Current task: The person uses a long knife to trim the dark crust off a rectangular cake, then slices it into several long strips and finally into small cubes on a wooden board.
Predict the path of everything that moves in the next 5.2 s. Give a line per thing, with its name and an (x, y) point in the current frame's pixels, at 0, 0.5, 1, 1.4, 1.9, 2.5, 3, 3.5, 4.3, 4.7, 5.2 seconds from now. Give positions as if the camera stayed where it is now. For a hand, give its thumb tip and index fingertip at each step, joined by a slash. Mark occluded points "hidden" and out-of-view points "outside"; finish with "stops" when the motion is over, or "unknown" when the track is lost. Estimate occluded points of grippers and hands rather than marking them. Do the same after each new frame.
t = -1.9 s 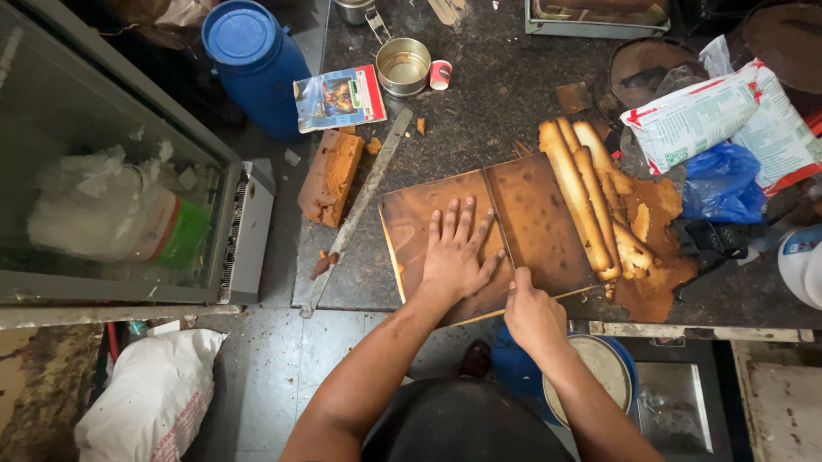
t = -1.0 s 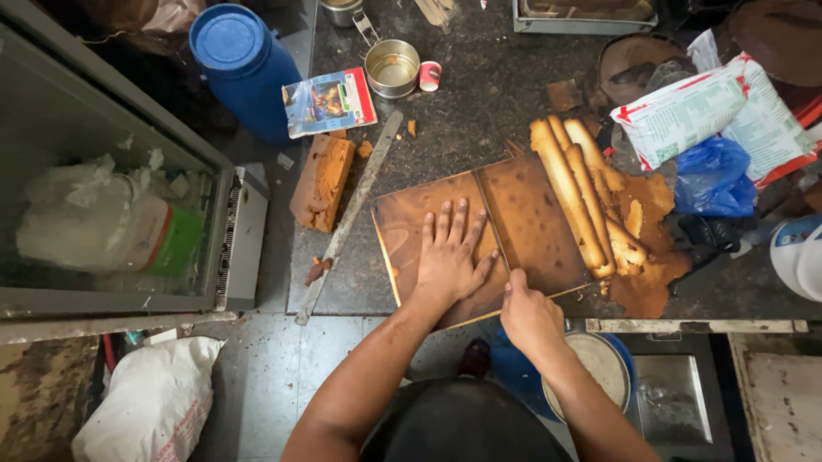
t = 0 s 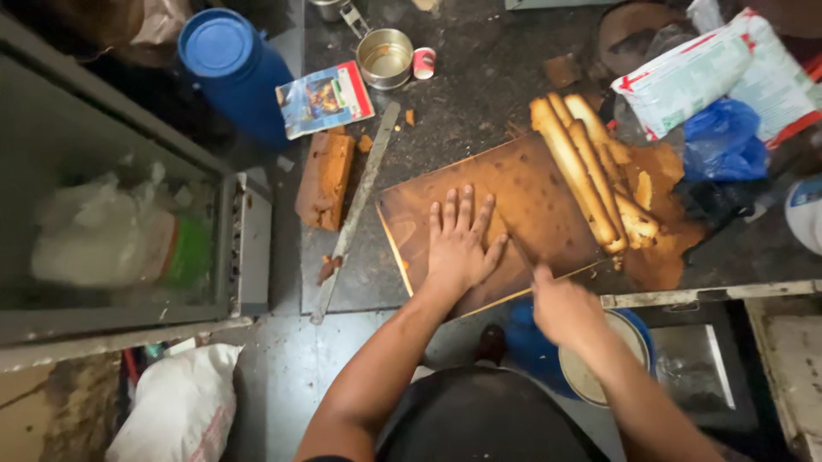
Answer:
long knife: (519, 249) (516, 259) (539, 210) (520, 178) (521, 246) (524, 248) (498, 293) (543, 219) (430, 266) (428, 264) (427, 258)
sponge cake slab with golden-brown top: (447, 241) (447, 241) (456, 238) (450, 261) (449, 252) (452, 248) (451, 247) (458, 251) (447, 249) stops
rectangular cake slab with dark brown top: (539, 205) (539, 205) (554, 159) (561, 139) stops
bunch of long cake crust trimmings: (588, 173) (588, 173) (597, 145) (606, 127) stops
left hand: (503, 238)/(486, 193) (502, 235)/(494, 194) (444, 193)/(415, 161) (406, 254)/(366, 234) (484, 196)/(476, 178) (498, 191)/(495, 181) (411, 302)/(369, 250) (422, 298)/(376, 231) stops
right hand: (529, 275)/(536, 268) (531, 298)/(538, 292) (574, 266)/(583, 266) (524, 243)/(523, 232) (527, 294)/(542, 269) (531, 305)/(544, 287) (557, 287)/(542, 273) (562, 284)/(556, 273) (437, 329)/(445, 330) (435, 328)/(443, 325) (433, 318)/(443, 316)

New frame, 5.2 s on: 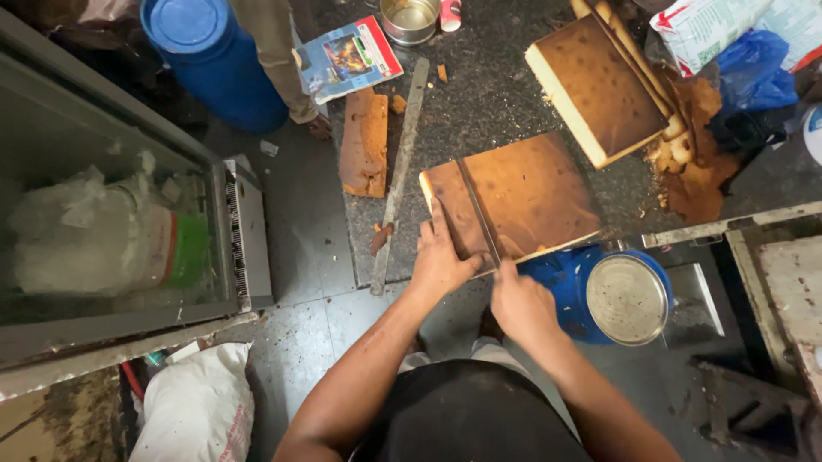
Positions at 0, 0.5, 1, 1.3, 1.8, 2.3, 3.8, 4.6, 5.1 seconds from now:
long knife: (482, 218) (488, 248) (476, 237) (546, 179) (606, 152) (558, 165) (542, 156) (517, 168) (536, 194)
sponge cake slab with golden-brown top: (514, 201) (514, 201) (514, 201) (514, 201) (539, 183) (525, 189) (500, 196) (482, 201) (476, 195)
narrow rectangular cake strip: hidden (449, 220) (445, 200) (436, 74) (426, 80) stops
left hand: (483, 262)/(428, 202) (480, 258)/(425, 199) (464, 240)/(418, 196) (433, 118)/(414, 80) (548, 187)/(525, 147) (566, 188)/(545, 149) (560, 199)/(535, 147) (541, 207)/(507, 155) (531, 202)/(502, 153)
right hand: (497, 276)/(505, 274) (506, 295)/(513, 287) (487, 289)/(497, 288) (546, 227)/(553, 224) (614, 200)/(616, 197) (581, 209)/(576, 189) (569, 204)/(573, 200) (558, 222)/(550, 197) (568, 227)/(559, 213)

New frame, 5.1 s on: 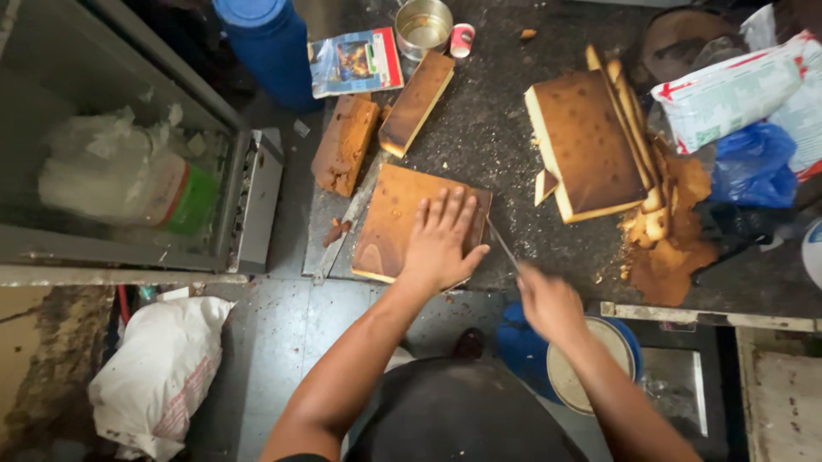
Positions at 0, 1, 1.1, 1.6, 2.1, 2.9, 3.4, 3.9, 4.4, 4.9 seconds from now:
long knife: (501, 241) (509, 247) (511, 252) (517, 288) (516, 226) (494, 225) (502, 253) (494, 249) (477, 210) (503, 231)
sponge cake slab with golden-brown top: (421, 227) (450, 254) (450, 254) (446, 253) (414, 246) (437, 234) (438, 239) (431, 244) (429, 243) (438, 256)
small triangular cake offcut: hidden hidden hidden (510, 238) (531, 196) (538, 193) stops
left hand: (485, 248)/(468, 194) (488, 313)/(499, 238) (506, 305)/(499, 232) (494, 303)/(493, 230) (401, 298)/(423, 232) (493, 251)/(478, 204) (491, 231)/(472, 181) (474, 211)/(442, 185) (471, 208)/(443, 187) (497, 259)/(482, 226)
right hand: (521, 282)/(518, 266) (531, 312)/(531, 287) (530, 316)/(530, 291) (536, 350)/(535, 330) (530, 286)/(530, 262) (513, 282)/(512, 260) (523, 304)/(520, 286) (513, 304)/(512, 277) (499, 270)/(498, 247) (520, 293)/(521, 272)

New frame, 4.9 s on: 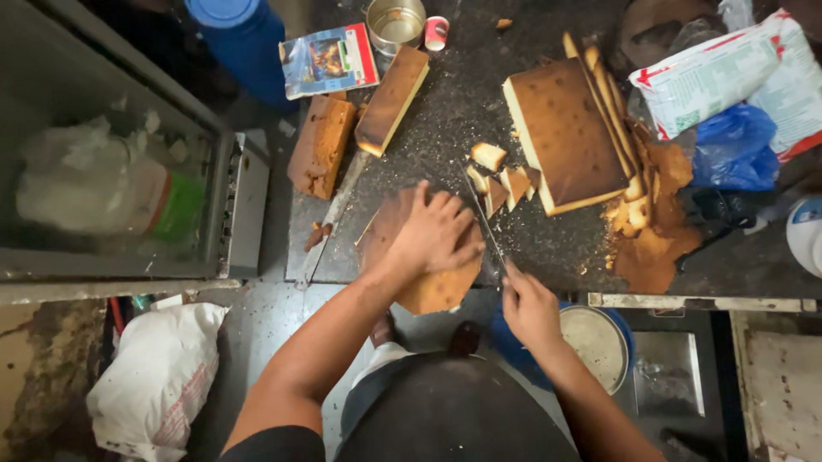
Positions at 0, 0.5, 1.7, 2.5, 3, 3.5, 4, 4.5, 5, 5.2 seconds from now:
long knife: (485, 221) (463, 209) (483, 259) (485, 246) (490, 252) (458, 202) (482, 234) (449, 224) (449, 214) (480, 259)
sponge cake slab with golden-brown top: (420, 250) (418, 247) (399, 244) (411, 240) (408, 238) (406, 234) (390, 238) stops
left hand: (479, 250)/(464, 218) (474, 278)/(459, 215) (415, 200)/(379, 189) (470, 265)/(458, 208) (456, 268)/(456, 212) (463, 264)/(451, 208) (427, 291)/(447, 241) (453, 253)/(425, 203) (448, 229)/(420, 185) (421, 198)/(394, 193)
right hand: (506, 282)/(505, 261) (499, 268)/(495, 248) (512, 315)/(511, 296) (509, 305)/(506, 281) (517, 307)/(513, 285) (488, 266)/(484, 243) (500, 287)/(499, 265) (478, 275)/(473, 251) (478, 270)/(473, 252) (505, 311)/(503, 291)

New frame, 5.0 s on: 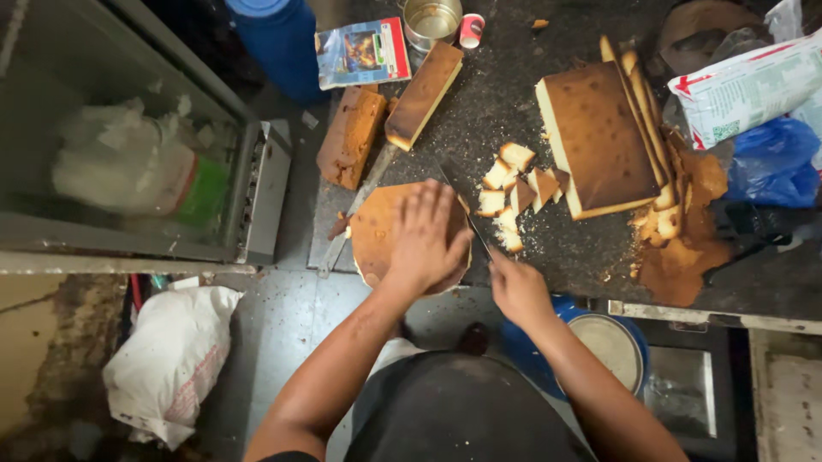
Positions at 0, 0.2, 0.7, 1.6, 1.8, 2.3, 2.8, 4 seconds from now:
long knife: (469, 216) (496, 263) (489, 252) (502, 248) (478, 237) (495, 274) (480, 253) (471, 236)
left hand: (469, 231)/(444, 185) (443, 198)/(415, 192) (484, 274)/(466, 215) (461, 284)/(471, 221) (481, 279)/(461, 217) (469, 277)/(461, 219) (470, 269)/(456, 210) (465, 264)/(445, 200)
right hand: (494, 274)/(490, 256) (519, 317)/(518, 296) (508, 318)/(508, 290) (513, 302)/(516, 279) (500, 306)/(500, 278) (514, 328)/(514, 303) (494, 310)/(495, 278) (492, 295)/(492, 266)

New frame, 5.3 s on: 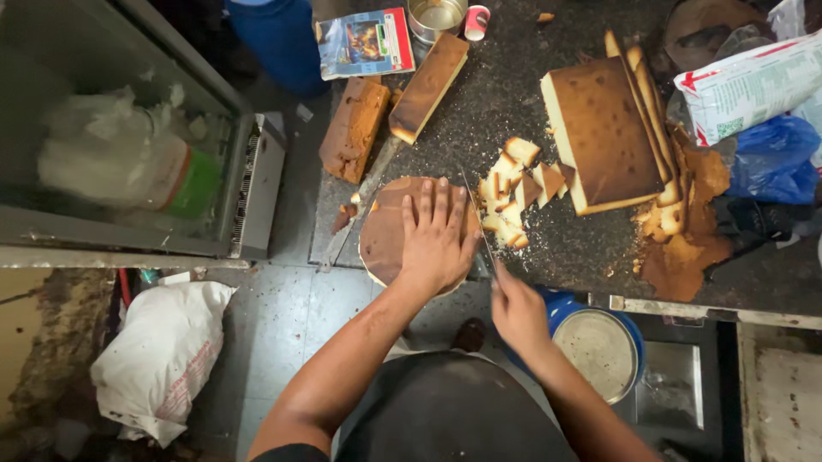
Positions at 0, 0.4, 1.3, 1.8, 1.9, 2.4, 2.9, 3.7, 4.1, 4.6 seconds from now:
long knife: (479, 225) (494, 234) (476, 214) (466, 223) (486, 258) (477, 226) (485, 224) (487, 222) (468, 197) (492, 231)
sponge cake slab with golden-brown top: (417, 237) (405, 230) (410, 227) (403, 227) (405, 230) (415, 229) (418, 233) (421, 238) (420, 239) (425, 247)
left hand: (477, 231)/(459, 186) (445, 277)/(455, 213) (454, 273)/(459, 213) (454, 235)/(425, 181) (425, 188)/(380, 157) (456, 199)/(421, 158) (468, 210)/(446, 172) (472, 208)/(451, 184) (468, 208)/(438, 184) (474, 218)/(435, 175)
right hand: (494, 284)/(493, 258) (505, 290)/(508, 263) (496, 279)/(496, 253) (491, 276)/(488, 253) (508, 305)/(507, 280) (497, 284)/(496, 257) (503, 275)/(504, 252) (501, 274)/(503, 248) (489, 254)/(486, 232) (505, 287)/(505, 259)

